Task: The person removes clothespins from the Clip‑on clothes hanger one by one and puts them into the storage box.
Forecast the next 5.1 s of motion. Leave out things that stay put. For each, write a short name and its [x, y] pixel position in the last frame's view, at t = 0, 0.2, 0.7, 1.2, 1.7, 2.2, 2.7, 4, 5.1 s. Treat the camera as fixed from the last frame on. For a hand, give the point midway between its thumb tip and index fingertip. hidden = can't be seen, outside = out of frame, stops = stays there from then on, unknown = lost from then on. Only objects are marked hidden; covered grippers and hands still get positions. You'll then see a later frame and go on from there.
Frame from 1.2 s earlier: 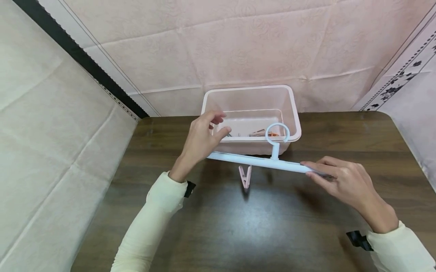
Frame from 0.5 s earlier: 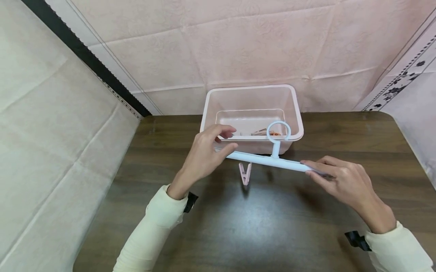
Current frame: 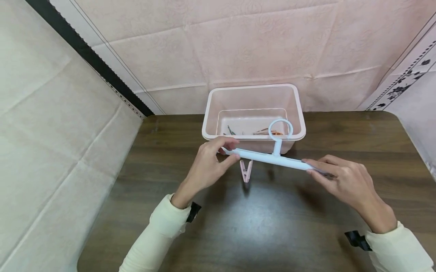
left hand: [237, 150] [238, 156] [238, 166] [241, 167] [244, 169] [244, 171] [240, 166] [241, 170] [239, 172]

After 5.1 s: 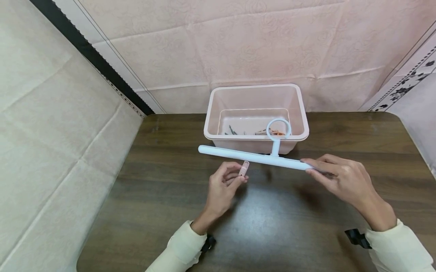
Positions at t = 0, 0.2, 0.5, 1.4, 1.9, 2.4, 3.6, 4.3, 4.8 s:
light blue clothes hanger: [272, 160] [272, 161] [275, 156] [272, 159] [273, 161] [274, 164] [280, 163] stops
pink clothespin: [243, 171] [242, 171] [240, 171] [236, 165] [232, 150] [230, 133] [222, 119] hidden hidden
left hand: [242, 172] [241, 173] [239, 173] [239, 166] [234, 151] [230, 134] [224, 119] [230, 116] [230, 118]
right hand: [304, 167] [305, 167] [307, 165] [305, 167] [305, 168] [306, 171] [316, 171] stops

